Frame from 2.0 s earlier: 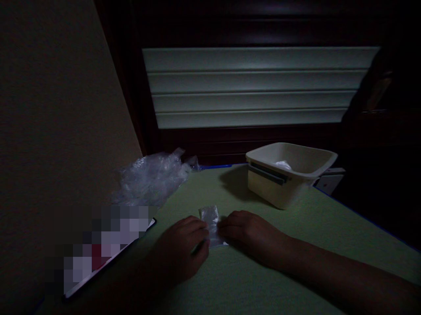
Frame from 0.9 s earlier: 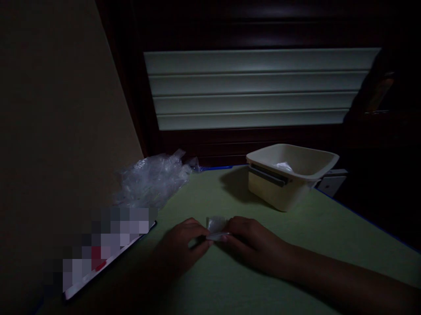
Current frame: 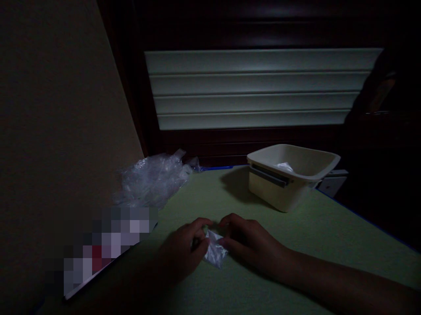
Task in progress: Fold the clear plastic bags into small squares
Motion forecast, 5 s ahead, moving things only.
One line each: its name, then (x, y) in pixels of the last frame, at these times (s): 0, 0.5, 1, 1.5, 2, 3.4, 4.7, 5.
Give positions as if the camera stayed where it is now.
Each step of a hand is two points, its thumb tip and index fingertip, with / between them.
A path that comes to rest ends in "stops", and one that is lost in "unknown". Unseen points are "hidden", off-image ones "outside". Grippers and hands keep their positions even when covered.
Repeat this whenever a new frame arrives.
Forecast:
small folded clear plastic bag: (215, 249) (213, 247) (212, 248) (216, 260) (217, 265) (217, 229) (268, 163) hidden
left hand: (206, 239)/(212, 226) (204, 238)/(203, 241) (210, 239)/(208, 229) (215, 248)/(204, 245) (215, 250)/(205, 243) (217, 241)/(210, 235) (214, 242)/(212, 246) (212, 240)/(212, 244)
right hand: (222, 241)/(218, 235) (223, 245)/(218, 246) (221, 246)/(215, 235) (218, 248)/(216, 244) (221, 250)/(222, 253) (222, 226)/(222, 227) (258, 147)/(256, 144) unknown

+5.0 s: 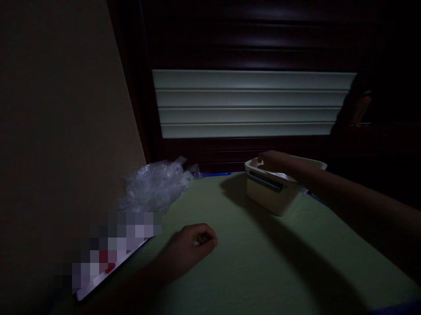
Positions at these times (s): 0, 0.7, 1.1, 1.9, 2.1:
clear plastic bag with handles: hidden hidden (185, 187) (224, 229) (218, 231)
left hand: (215, 242)/(215, 246) (201, 233)/(196, 224) (201, 233)/(196, 225) (203, 233)/(203, 212) (209, 232)/(209, 215)

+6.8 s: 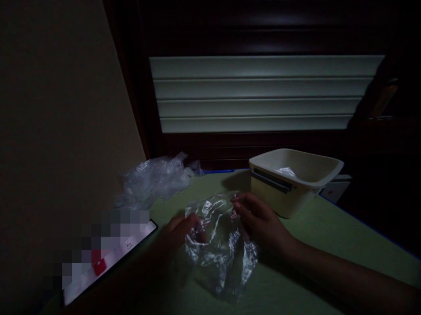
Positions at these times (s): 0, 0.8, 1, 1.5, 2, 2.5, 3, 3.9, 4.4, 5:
clear plastic bag with handles: (218, 241) (217, 222) (218, 227) (215, 231) (213, 230) (213, 229) (217, 233) (219, 231) stops
left hand: (199, 211)/(203, 229) (183, 199)/(184, 204) (182, 200)/(181, 204) (204, 234)/(206, 223) (199, 236)/(193, 226) (190, 224)/(193, 226) (191, 221)/(199, 215) (203, 243)/(204, 222) stops
right hand: (233, 203)/(232, 205) (239, 198)/(242, 205) (240, 198)/(242, 204) (234, 215)/(226, 198) (225, 236)/(219, 214) (225, 237)/(221, 215) (229, 241)/(219, 217) (247, 226)/(241, 232) (235, 238)/(238, 229) (264, 213)/(246, 216)

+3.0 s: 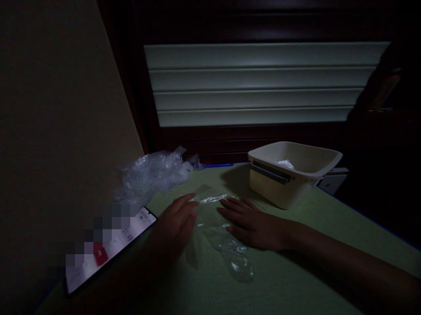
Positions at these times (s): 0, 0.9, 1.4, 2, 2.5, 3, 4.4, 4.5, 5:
clear plastic bag with handles: (216, 224) (218, 223) (218, 223) (219, 221) (220, 224) (219, 225) (221, 225) (221, 225) (229, 225)
left hand: (190, 213)/(198, 207) (202, 234)/(204, 214) (203, 234)/(203, 214) (202, 234)/(203, 214) (202, 234)/(202, 213) (203, 235)/(201, 212) (201, 232)/(208, 222) (201, 233)/(208, 222) (200, 241)/(214, 234)
right hand: (227, 231)/(218, 210) (245, 217)/(239, 223) (234, 229)/(237, 220) (262, 205)/(245, 208) (257, 195)/(242, 195) (231, 228)/(228, 203) (230, 261)/(221, 241) (229, 288)/(219, 261) (221, 260)/(219, 267)

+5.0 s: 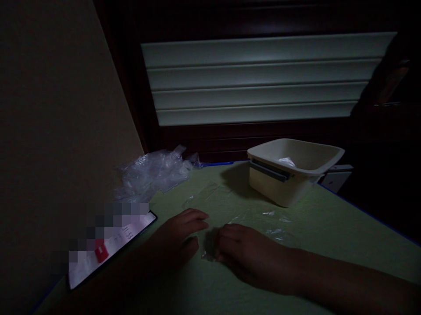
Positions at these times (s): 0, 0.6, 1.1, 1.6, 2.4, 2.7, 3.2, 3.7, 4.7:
clear plastic bag with handles: (227, 223) (226, 225) (226, 227) (226, 226) (226, 226) (224, 228) (224, 232) (224, 234) (223, 237)
left hand: (198, 238)/(212, 232) (204, 230)/(208, 237) (201, 226)/(202, 227) (202, 223)/(204, 222) (209, 237)/(208, 242) (207, 236)/(208, 239) (211, 243)/(212, 248) (211, 257)/(217, 248) (213, 250)/(213, 255)
right hand: (219, 258)/(217, 264) (221, 217)/(222, 225) (224, 226)/(219, 207) (226, 240)/(207, 234) (220, 253)/(210, 224) (226, 238)/(219, 217) (235, 272)/(229, 262) (234, 256)/(229, 259) (235, 280)/(224, 252)

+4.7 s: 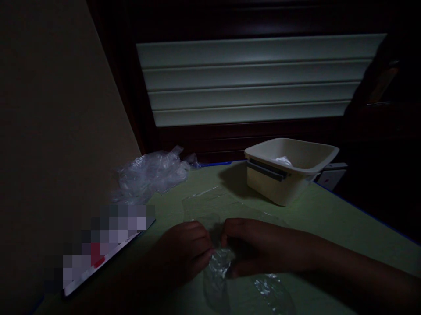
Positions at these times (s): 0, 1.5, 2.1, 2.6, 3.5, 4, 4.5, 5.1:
left hand: (212, 251)/(212, 257) (215, 249)/(211, 250) (220, 263)/(216, 265) (213, 245)/(208, 250) (216, 257)/(216, 257) (215, 262)/(218, 266) (215, 264)/(218, 268) (219, 264)/(217, 260)
right hand: (235, 281)/(223, 253) (226, 237)/(232, 243) (235, 228)/(229, 229) (232, 234)/(229, 240) unknown

